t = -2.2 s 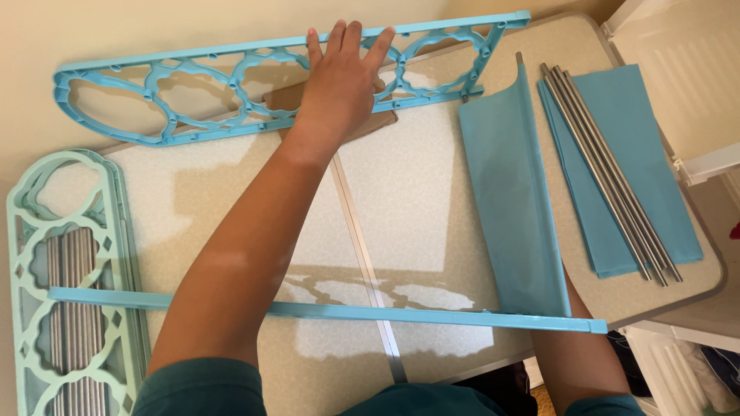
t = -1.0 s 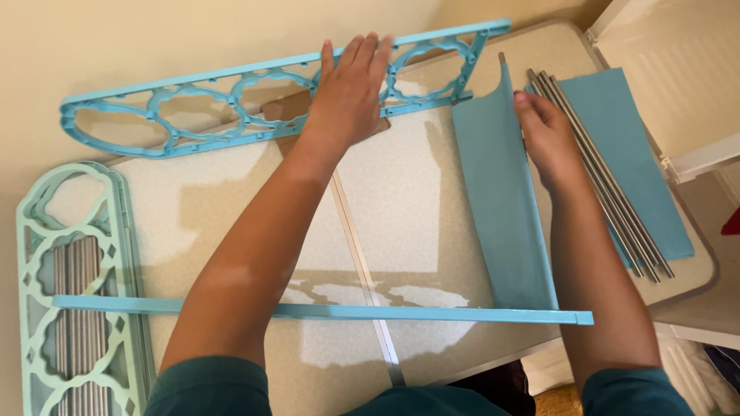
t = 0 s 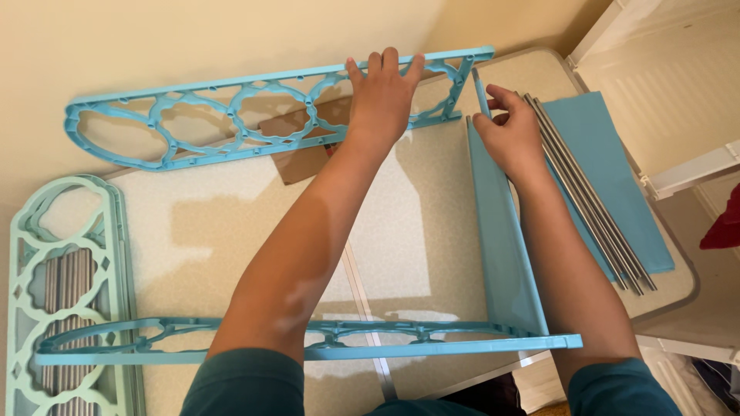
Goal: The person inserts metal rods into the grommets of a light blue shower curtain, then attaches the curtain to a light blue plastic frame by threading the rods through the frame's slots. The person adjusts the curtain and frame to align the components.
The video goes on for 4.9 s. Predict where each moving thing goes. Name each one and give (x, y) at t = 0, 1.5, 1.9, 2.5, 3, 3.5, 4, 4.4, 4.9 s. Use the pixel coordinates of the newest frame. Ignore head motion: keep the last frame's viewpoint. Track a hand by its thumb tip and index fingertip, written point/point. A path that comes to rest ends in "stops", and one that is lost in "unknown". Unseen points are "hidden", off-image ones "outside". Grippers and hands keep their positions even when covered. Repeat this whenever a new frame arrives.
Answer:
light blue plastic lattice side frame: (275, 112) (270, 159) stops
light blue plastic lattice side frame: (312, 343) (316, 345) (319, 325) (319, 319) (320, 303) (321, 301) (327, 302) (308, 279) (317, 272)
blue fabric panel on metal rods: (499, 220) (507, 218) (514, 231) (556, 202) (546, 165) (590, 144) (529, 183) (495, 173) (520, 195)
left hand: (388, 101)/(416, 53) (401, 136)/(391, 129) (421, 378)/(422, 327) (416, 369)/(439, 350) (419, 335)/(443, 314) (418, 322)/(442, 294) (424, 330)/(434, 300) (405, 297)/(410, 267) (369, 268)/(379, 236)
right hand: (477, 117)/(489, 87) (484, 122)/(495, 90) (528, 121)/(529, 109) (553, 231)/(538, 226) (541, 211)/(523, 204) (597, 254)/(578, 225) (525, 257)/(531, 239) (512, 269)/(506, 235) (489, 234)/(483, 217)

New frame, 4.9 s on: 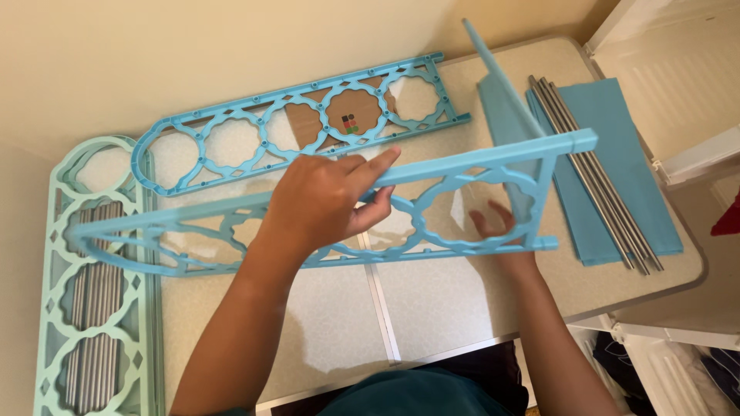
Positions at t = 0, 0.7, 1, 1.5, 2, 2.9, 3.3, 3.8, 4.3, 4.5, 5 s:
light blue plastic lattice side frame: (335, 220) (363, 197) (357, 177) (335, 122) (300, 76) (291, 70) (295, 74) (305, 72) (335, 112) (351, 156) (384, 258)
blue fabric panel on metal rods: (515, 116) (515, 106) (515, 76) (505, 59) (514, 61) (497, 65) (494, 60) (481, 62) (495, 60) (508, 88) (542, 139)
left hand: (385, 185)/(396, 154) (401, 273)/(378, 235) (347, 251)/(351, 231) (315, 208)/(312, 188) (291, 165)/(291, 140) (286, 156)/(289, 128) (283, 159)/(284, 130) (287, 165)/(290, 135) (316, 219)/(317, 187) (329, 254)/(333, 227) (364, 326)/(373, 311)
right hand: (495, 210)/(490, 197) (514, 138)/(514, 136) (514, 110)/(514, 111) (502, 112)/(514, 88) (487, 110)/(491, 104) (461, 101)/(463, 98) (461, 106)/(463, 104) (499, 101)/(512, 57) (621, 95)/(615, 62) (586, 136)/(613, 96) (586, 258)/(608, 219)

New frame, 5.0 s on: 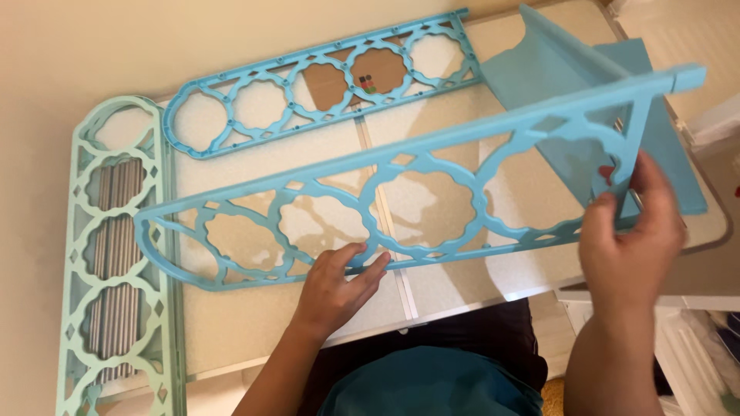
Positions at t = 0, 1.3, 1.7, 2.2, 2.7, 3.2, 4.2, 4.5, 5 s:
light blue plastic lattice side frame: (319, 87) (319, 87) (319, 87) (319, 87) (315, 78) (315, 79) (322, 83) (321, 76) (303, 51)
light blue plastic lattice side frame: (399, 206) (381, 270) (378, 266) (374, 263) (374, 263) (374, 263) (374, 263) (374, 263) (382, 265)
blue fabric panel on metal rods: (561, 98) (537, 139) (539, 135) (524, 130) (524, 130) (524, 130) (524, 130) (526, 135) (526, 124)
left hand: (377, 274)/(387, 258) (378, 283)/(371, 265) (382, 238)/(371, 237) (373, 226)/(365, 207) (346, 117)/(339, 108) (360, 118)/(345, 86) (370, 119)/(342, 77) (370, 119)/(346, 92) (352, 98)/(337, 72)
right hand: (605, 197)/(629, 157) (552, 243)/(595, 222) (604, 248)/(629, 198) (554, 147)/(567, 111) (489, 164)/(497, 137) (483, 170)/(489, 147) (508, 141)/(517, 117) (552, 137)/(588, 100) (560, 140)/(571, 125)

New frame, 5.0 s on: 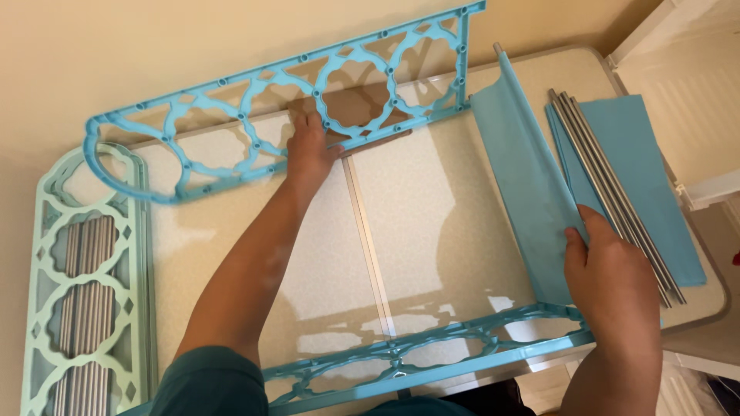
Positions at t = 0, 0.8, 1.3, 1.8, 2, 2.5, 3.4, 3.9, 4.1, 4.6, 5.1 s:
light blue plastic lattice side frame: (283, 113) (282, 78) (282, 79) (279, 104) stops
light blue plastic lattice side frame: (376, 367) (399, 357) (390, 357) (377, 355) (373, 341) (371, 327) (368, 323) (369, 325) (369, 325) (369, 322) (369, 315)
blue fabric panel on metal rods: (530, 185) (519, 191) (516, 188) (510, 177) (516, 173) (523, 169) (521, 167) (521, 165) (520, 163) (519, 162) (515, 159)
left hand: (340, 150)/(323, 124) (335, 117)/(317, 87) (328, 117)/(312, 83) (412, 319)/(381, 263) (391, 384)/(390, 307) (381, 373)/(376, 358) (388, 337)/(388, 321) stops
right hand: (571, 232)/(582, 210) (563, 224)/(571, 205) (558, 216)/(565, 197) (556, 206)/(565, 185) (563, 206)/(572, 183) (569, 205)/(579, 182) (563, 200)/(574, 176) (560, 198)/(571, 172) (560, 197)/(570, 173) (558, 197)/(568, 173) (554, 190)/(566, 164)

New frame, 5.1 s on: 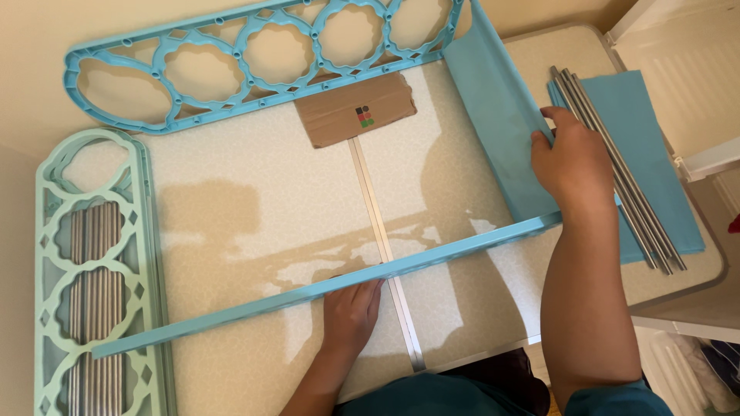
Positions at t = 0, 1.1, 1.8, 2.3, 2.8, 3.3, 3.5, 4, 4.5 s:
light blue plastic lattice side frame: (364, 276) (364, 274) (361, 271) (357, 270) (343, 267) (354, 263) (354, 259) (353, 256) (355, 247)
left hand: (382, 282)/(381, 270) (380, 278)/(378, 267) (378, 276)/(378, 262) (374, 274)/(374, 256) (359, 270)/(362, 252) (362, 271)/(361, 253) (359, 271)/(358, 252) (357, 270)/(355, 254) (353, 265)/(351, 256)
right hand: (536, 134)/(548, 110) (521, 235)/(526, 218) (520, 233)/(522, 219) (519, 233)/(522, 220) (510, 237)/(513, 224) (524, 237)/(526, 216) (524, 237)/(526, 219) (524, 236)/(525, 221) (529, 228)/(528, 211)

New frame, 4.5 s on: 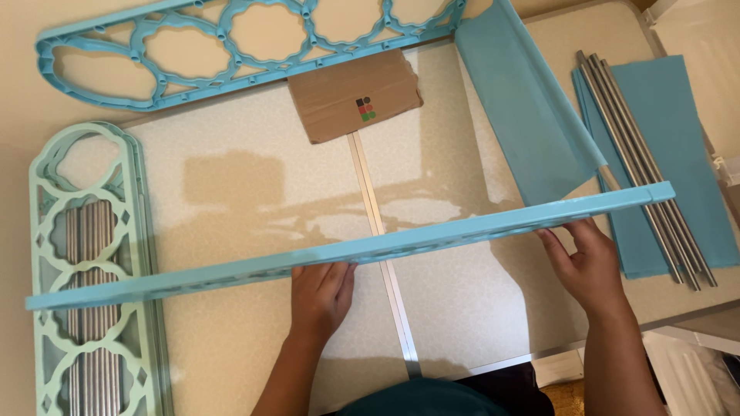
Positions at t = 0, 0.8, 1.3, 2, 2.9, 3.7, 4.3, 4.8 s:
light blue plastic lattice side frame: (353, 251) (356, 251) (349, 243) (339, 262) (375, 255) stops
blue fabric panel on metal rods: (526, 106) (529, 106) (524, 101) (505, 111) (498, 116) (511, 126) (520, 120) (519, 116)
left hand: (353, 265)/(351, 256) (356, 263)/(353, 259) (346, 260)/(341, 251) (356, 263)/(357, 243) (314, 113)/(315, 83) outside (416, 3)/outside outside
right hand: (543, 232)/(543, 213) (542, 231)/(543, 212) (539, 230)/(541, 208) (517, 238)/(523, 222) (558, 89)/(536, 94) (489, 27)/(498, 15) (497, 13)/(494, 3) (509, 12)/outside

